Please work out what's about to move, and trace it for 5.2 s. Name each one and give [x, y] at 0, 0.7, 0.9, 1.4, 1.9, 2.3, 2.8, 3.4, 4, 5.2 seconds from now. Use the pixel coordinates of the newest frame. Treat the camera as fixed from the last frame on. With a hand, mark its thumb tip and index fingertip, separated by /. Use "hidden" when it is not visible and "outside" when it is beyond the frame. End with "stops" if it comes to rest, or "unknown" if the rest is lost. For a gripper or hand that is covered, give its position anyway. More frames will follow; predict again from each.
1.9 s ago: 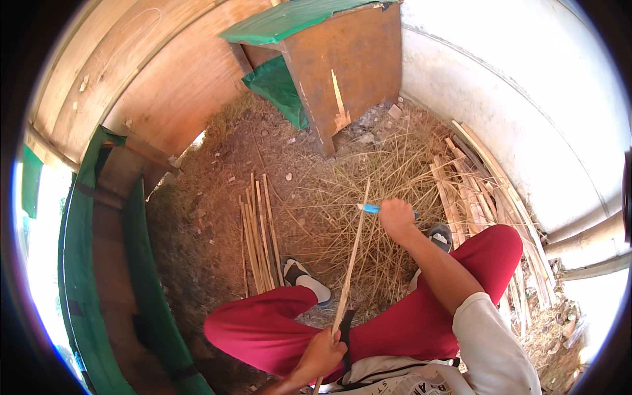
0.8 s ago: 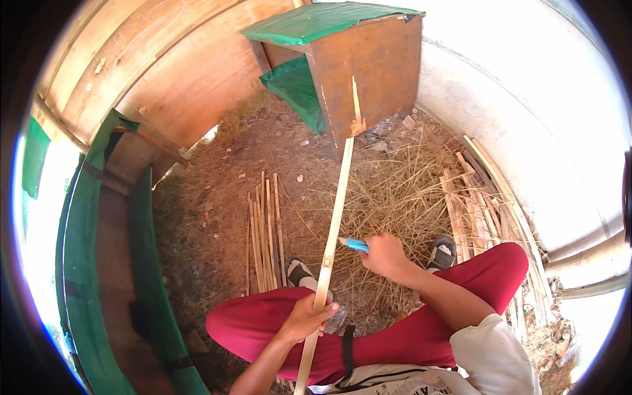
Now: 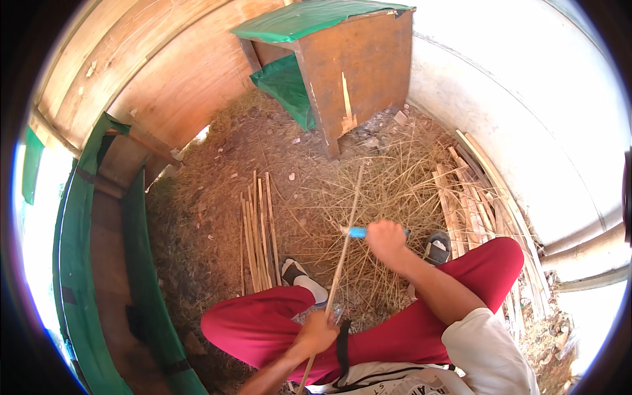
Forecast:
long bamboo strip: [339, 272] [337, 300] [314, 295] [297, 255] [297, 239] [319, 193] [363, 134] [389, 163] [344, 227] [344, 256]
blue utility knife: [365, 233] [400, 212] [392, 212] [367, 220] [362, 231] [370, 216] [376, 207] [402, 187] [374, 240] [362, 255]
left hand: [334, 326]/[330, 322] [316, 374]/[306, 372] [296, 366]/[288, 365] [263, 277]/[263, 277] [274, 250]/[274, 233] [252, 279]/[231, 280] [352, 249]/[331, 230] [322, 299]/[328, 286] [323, 295]/[334, 321] [332, 305]/[338, 323]
right hand: [372, 236]/[376, 238] [405, 216]/[407, 218] [400, 216]/[403, 217] [352, 228]/[361, 199] [364, 232]/[359, 223] [354, 221]/[355, 218] [348, 203]/[345, 199] [379, 179]/[367, 175] [370, 236]/[378, 240] [368, 256]/[372, 255]

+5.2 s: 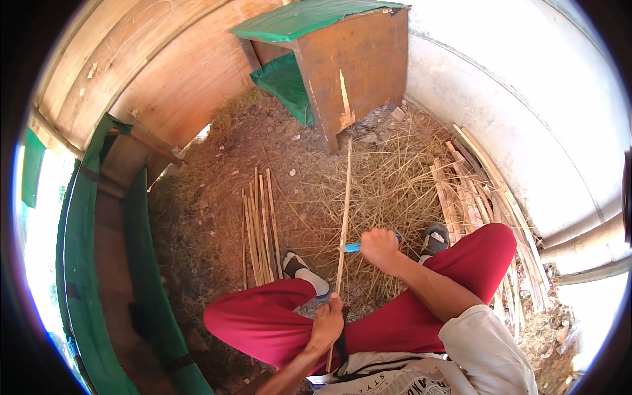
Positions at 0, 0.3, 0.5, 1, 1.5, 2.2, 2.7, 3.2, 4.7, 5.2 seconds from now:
long bamboo strip: [343, 247] [338, 250] [335, 242] [349, 241] [344, 243] [352, 254] [354, 251] [328, 227] [330, 88] [321, 82]
blue utility knife: [360, 246] [355, 248] [353, 246] [364, 243] [370, 256] [366, 247] [369, 242] [380, 274] [405, 347] [405, 347]
left hand: [332, 295]/[338, 314] [323, 292]/[329, 312] [321, 295]/[327, 309] [329, 295]/[350, 300] [348, 286]/[351, 300] [356, 311]/[355, 306] [359, 308]/[345, 302] [309, 329]/[298, 321] outside outside
right hand: [367, 247]/[370, 246] [363, 256]/[366, 255] [362, 253]/[367, 250] [362, 247]/[369, 247] [372, 261]/[377, 259] [374, 244]/[378, 246] [378, 248]/[383, 247] [375, 297]/[389, 285] [338, 135]/[343, 130] [437, 145]/[445, 118]

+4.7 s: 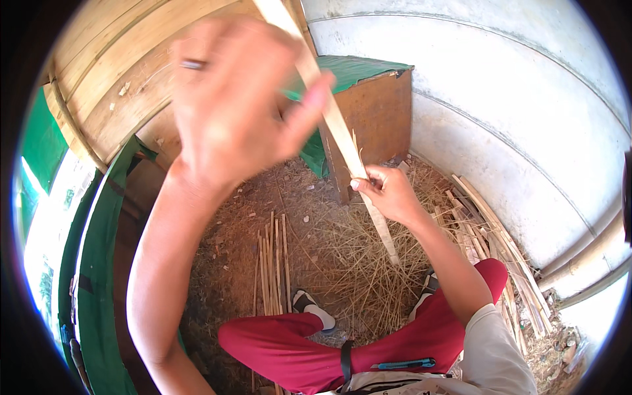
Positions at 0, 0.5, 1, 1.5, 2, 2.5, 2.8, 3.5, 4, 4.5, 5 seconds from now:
long bamboo strip: [348, 148] [346, 150] [353, 154] [349, 163] [342, 157] [348, 157] [356, 153] [364, 153] [368, 155] [375, 156] [370, 153]
machete: hidden hidden hidden hidden [460, 373] [486, 344] [534, 265] [384, 151] [379, 178] [384, 177] [393, 143]
left hand: [322, 85]/[294, 57] [309, 8]/[320, 49] [285, 6]/[315, 51] [277, 18]/[302, 55] outside/[278, 23] [301, 10]/[325, 56] [303, 13]/[332, 59] [319, 23]/[350, 57] [331, 20]/[357, 55] [350, 18]/[373, 55] [332, 20]/[359, 50]
right hand: [353, 185]/[356, 181] [428, 191]/[435, 170] [462, 337]/[464, 341] [456, 350]/[460, 353] [461, 361]/[461, 364] [490, 348]/[492, 353] [540, 297]/[535, 306] [402, 175]/[402, 180] [399, 202]/[401, 214] [403, 201]/[406, 213] [413, 184]/[413, 199]

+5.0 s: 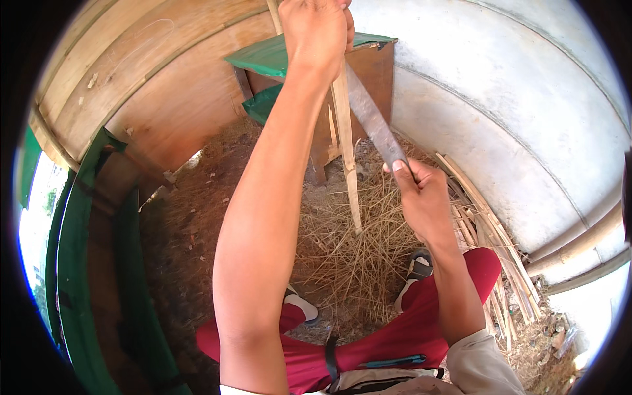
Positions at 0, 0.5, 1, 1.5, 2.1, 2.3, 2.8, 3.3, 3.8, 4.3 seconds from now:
long bamboo strip: [345, 133] [341, 140] [332, 136] [339, 139] [320, 138] [324, 133] [336, 136] [319, 143] stops
machete: [373, 120] [357, 184] [355, 185] [359, 142] [364, 231] [362, 220] [374, 240] [366, 235] [368, 237] [374, 246]
left hand: outside/[331, 7] outside/[328, 5] outside/[309, 14] outside/[327, 9] outside/[282, 19] outside/[290, 17] outside/[295, 7] outside/[279, 16] stops
right hand: [397, 169]/[398, 186] [375, 219]/[378, 226] [377, 214]/[384, 227] [383, 182]/[389, 198] [370, 240]/[375, 249] [371, 231]/[375, 243] [380, 253]/[384, 263] [372, 250]/[376, 264] [372, 246]/[378, 261] [377, 256]/[381, 268]

